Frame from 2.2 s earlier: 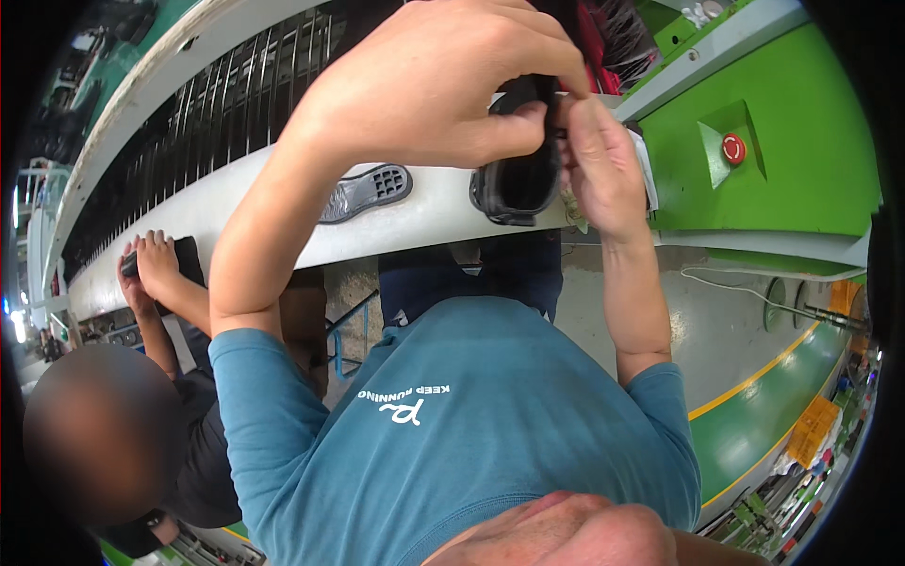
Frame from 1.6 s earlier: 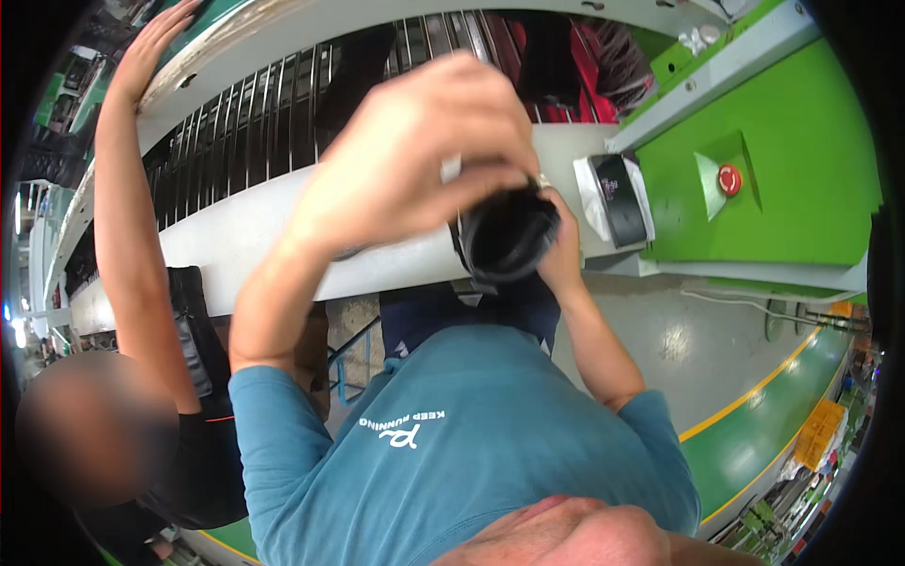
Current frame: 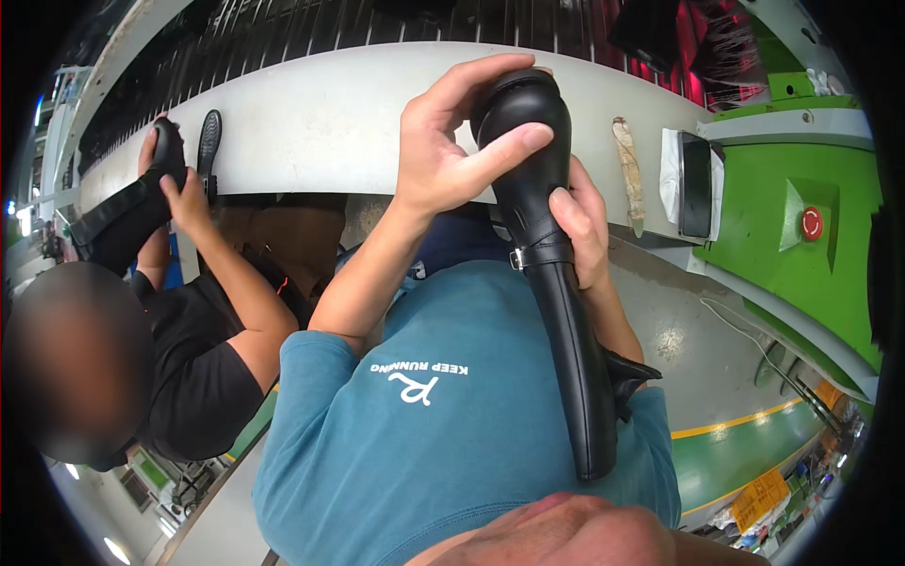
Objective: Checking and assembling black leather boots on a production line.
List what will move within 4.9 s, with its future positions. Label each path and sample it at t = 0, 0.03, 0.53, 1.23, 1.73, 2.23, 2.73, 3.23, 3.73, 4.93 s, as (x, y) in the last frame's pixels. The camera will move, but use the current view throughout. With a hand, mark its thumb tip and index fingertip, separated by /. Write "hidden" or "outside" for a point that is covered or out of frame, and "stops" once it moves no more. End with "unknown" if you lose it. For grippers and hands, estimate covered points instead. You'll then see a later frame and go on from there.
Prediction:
black quilted leather boot with buckles: (549, 262) (548, 263) (545, 268) (544, 270) (549, 270) (547, 267) (575, 276) (605, 245) (509, 123) (526, 119)
black rubber boot sole: (512, 76) (511, 78) (508, 82) (511, 86) (526, 89) (496, 110) (530, 148) (501, 134) (491, 213) (525, 203)
left hand: (534, 126)/(528, 65) (537, 128)/(528, 64) (539, 134)/(525, 65) (540, 146)/(522, 75) (555, 149)/(543, 79) (513, 165)/(474, 87) (505, 230)/(495, 131) (480, 198)/(460, 128) (477, 228)/(469, 179) (482, 224)/(480, 178)
right hand: (561, 191)/(528, 147) (560, 190)/(527, 147) (550, 193)/(522, 151) (549, 194)/(524, 148) (555, 206)/(526, 146) (534, 208)/(556, 167) (577, 210)/(586, 176) (591, 183)/(579, 128) (540, 171)/(550, 119) (559, 127)/(561, 118)

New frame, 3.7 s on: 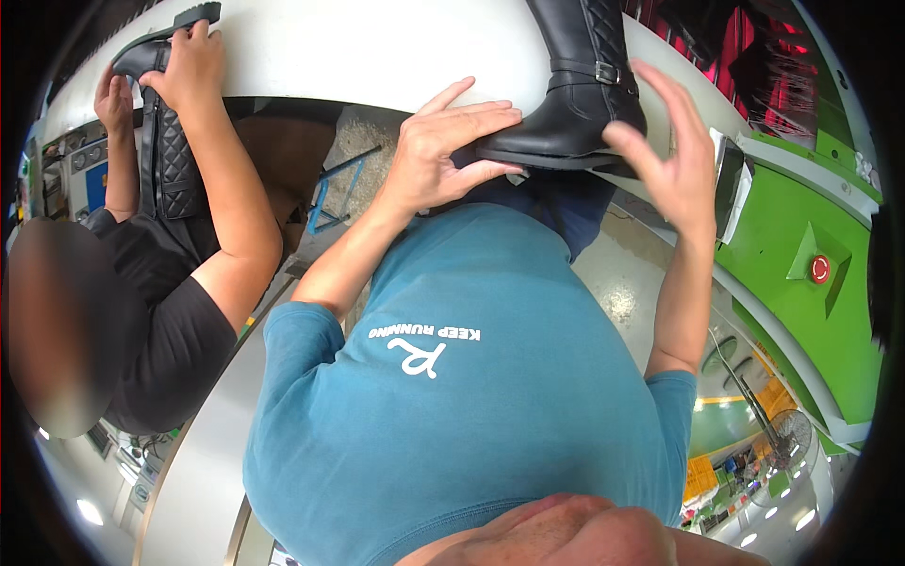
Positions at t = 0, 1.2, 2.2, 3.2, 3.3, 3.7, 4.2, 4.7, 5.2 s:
black quilted leather boot with buckles: (583, 71) (595, 73) (584, 66) (462, 60) (456, 59) (451, 72) (465, 56) (597, 110) (597, 119)
black rubber boot sole: (554, 163) (583, 160) (688, 142) (503, 141) (487, 141) (470, 141) (461, 104) (565, 185) (560, 191)
left hand: (514, 171)/(521, 116) (527, 170)/(542, 120) (623, 142)/(645, 61) (398, 99)/(456, 57) (408, 116)/(443, 58) (445, 160)/(422, 91) (486, 140)/(391, 34) (527, 191)/(552, 127) (551, 203)/(564, 156)
right hand: (604, 130)/(625, 82) (637, 95)/(627, 83) (732, 141)/(691, 94) (519, 156)/(561, 85) (517, 154)/(543, 105) (504, 152)/(514, 112) (510, 118)/(539, 56) (575, 207)/(635, 132) (571, 199)/(598, 169)

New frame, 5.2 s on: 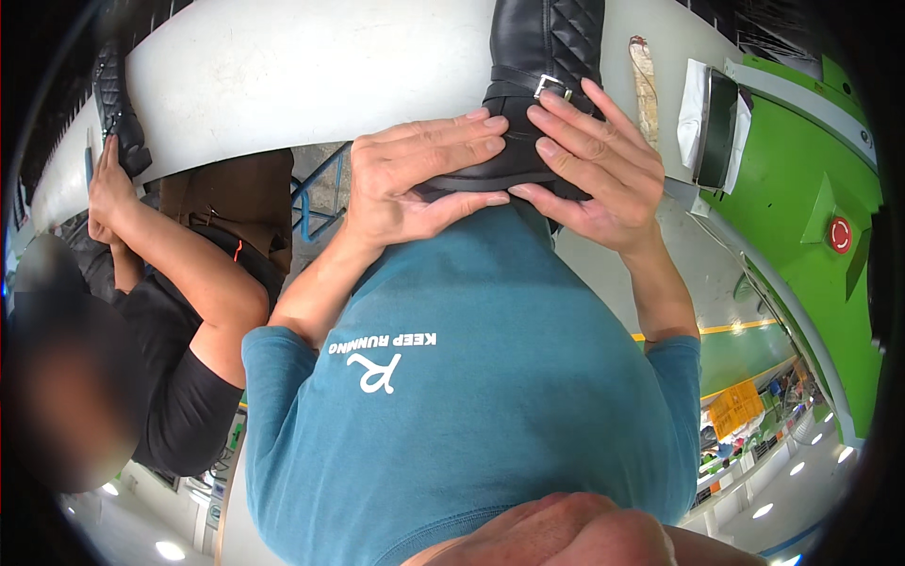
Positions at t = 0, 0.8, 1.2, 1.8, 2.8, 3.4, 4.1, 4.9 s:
black quilted leather boot with buckles: (540, 78) (563, 6) hidden hidden hidden hidden hidden hidden
black rubber boot sole: (502, 183) (463, 196) hidden hidden hidden hidden hidden hidden
black quilted leather boot with buckles: hidden hidden hidden outside outside outside (127, 531) (667, 123)
left hand: (497, 196)/(496, 143) (442, 252)/(324, 134) unknown
right hand: (521, 184)/(542, 147) (547, 153)/(612, 50) unknown

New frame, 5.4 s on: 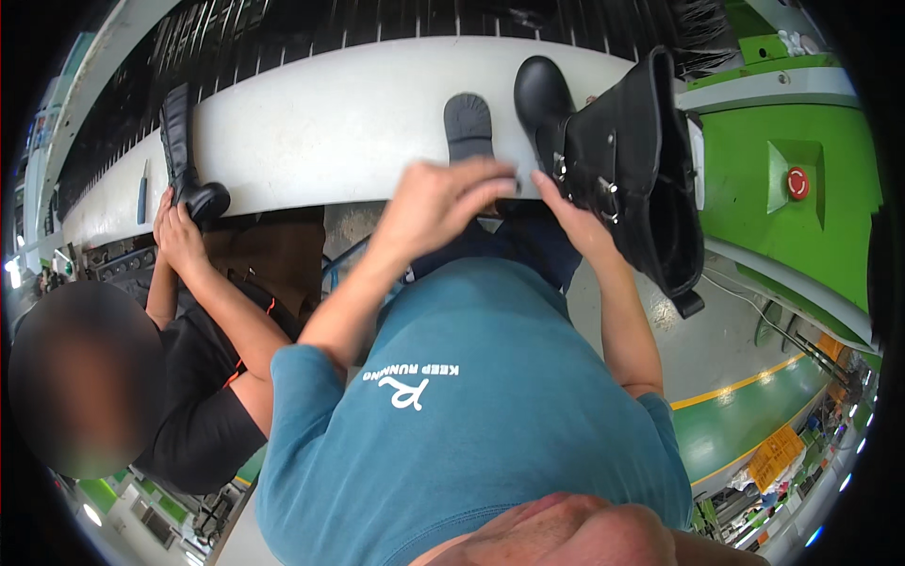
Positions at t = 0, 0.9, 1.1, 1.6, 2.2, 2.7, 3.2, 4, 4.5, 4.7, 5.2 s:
black quilted leather boot with buckles: (611, 163) (559, 262) (546, 269) (542, 265) (538, 267) (527, 283) (533, 289) (543, 126) (497, 142) (521, 140) (490, 132)
black rubber boot sole: (470, 139) (478, 55) (466, 69) (469, 74) (468, 80) (451, 109) (452, 120) (480, 216) (473, 247) (460, 252) (418, 248)
left hand: (498, 175)/(506, 153) (479, 71)/(486, 34) (510, 122)/(485, 45) (507, 120)/(487, 53) (499, 121)/(482, 69) (485, 153)/(462, 80) (473, 164)/(446, 93) (444, 254)/(402, 127) (503, 267)/(479, 193) (516, 276)/(487, 181) (450, 246)/(427, 198)
right hand: (534, 178)/(553, 163) (483, 225)/(548, 166) (476, 231)/(541, 172) (473, 231)/(540, 170) (471, 236)/(536, 173) (476, 228)/(536, 178) (496, 225)/(516, 186) (558, 162)/(554, 109) (492, 257)/(513, 205) (494, 247)/(527, 227) (465, 244)/(487, 210)

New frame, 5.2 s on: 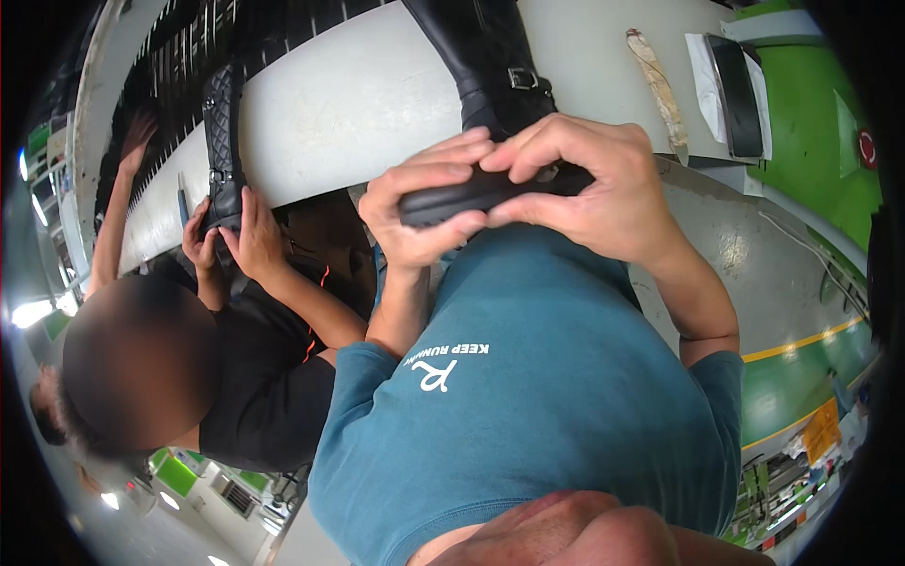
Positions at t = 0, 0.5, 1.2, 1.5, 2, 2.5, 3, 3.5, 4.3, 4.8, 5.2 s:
black quilted leather boot with buckles: (502, 88) (497, 75) (493, 70) (491, 42) (474, 62) (425, 84) (437, 93) (465, 102) (473, 107) stops
black rubber boot sole: (460, 216) (501, 168) (520, 158) (551, 174) (606, 72) (562, 69) (571, 74) (581, 106) (501, 163) (516, 156) (495, 183)
left hand: (491, 214)/(458, 164) (515, 179)/(487, 136) (496, 166)/(478, 147) (514, 179)/(493, 145) (515, 83)/outside (488, 109)/(457, 14) (501, 117)/(467, 29) (486, 133)/(480, 62) (499, 178)/(446, 124) (494, 175)/(449, 126) (505, 183)/(393, 110)
right hand: (507, 211)/(527, 172) (527, 163)/(536, 147) (516, 75)/(522, 69) (545, 99)/(548, 50) (711, 43)/outside (583, 18)/(550, 6) (607, 38)/(550, 11) (549, 148)/(580, 57) (540, 153)/(541, 152) (536, 159)/(544, 95) (544, 202)/(518, 60)

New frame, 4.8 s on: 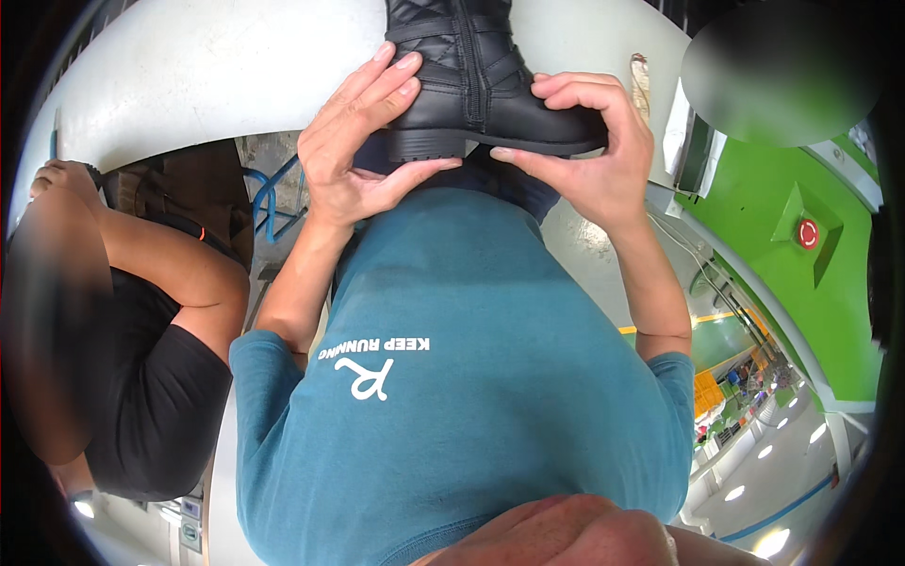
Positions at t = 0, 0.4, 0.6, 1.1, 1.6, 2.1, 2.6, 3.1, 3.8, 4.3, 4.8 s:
black quilted leather boot with buckles: (464, 64) (509, 84) (460, 62) (429, 35) (430, 20) (325, 1) (417, 100) (312, 54) (258, 20) hidden hidden
black rubber boot sole: (488, 143) (496, 187) (412, 144) (408, 123) (409, 148) hidden hidden hidden hidden hidden hidden
left hand: (446, 155)/(416, 87) (488, 180)/(411, 58) (399, 150)/(307, 57) (394, 129)/(363, 71) (383, 145)/(349, 109) (317, 55)/(299, 18) (411, 139)/(378, 105) (408, 94)/(283, 22) (307, 52)/(280, 27) unknown
right hand: (505, 151)/(549, 91) (532, 214)/(629, 87) (507, 174)/(535, 61) (432, 139)/(455, 78) (450, 80)/(487, 9) (422, 137)/(453, 52) (515, 136)/(481, 141) (457, 75)/(445, 78) (487, 102)/(489, 87) (489, 94)/(495, 93) unknown

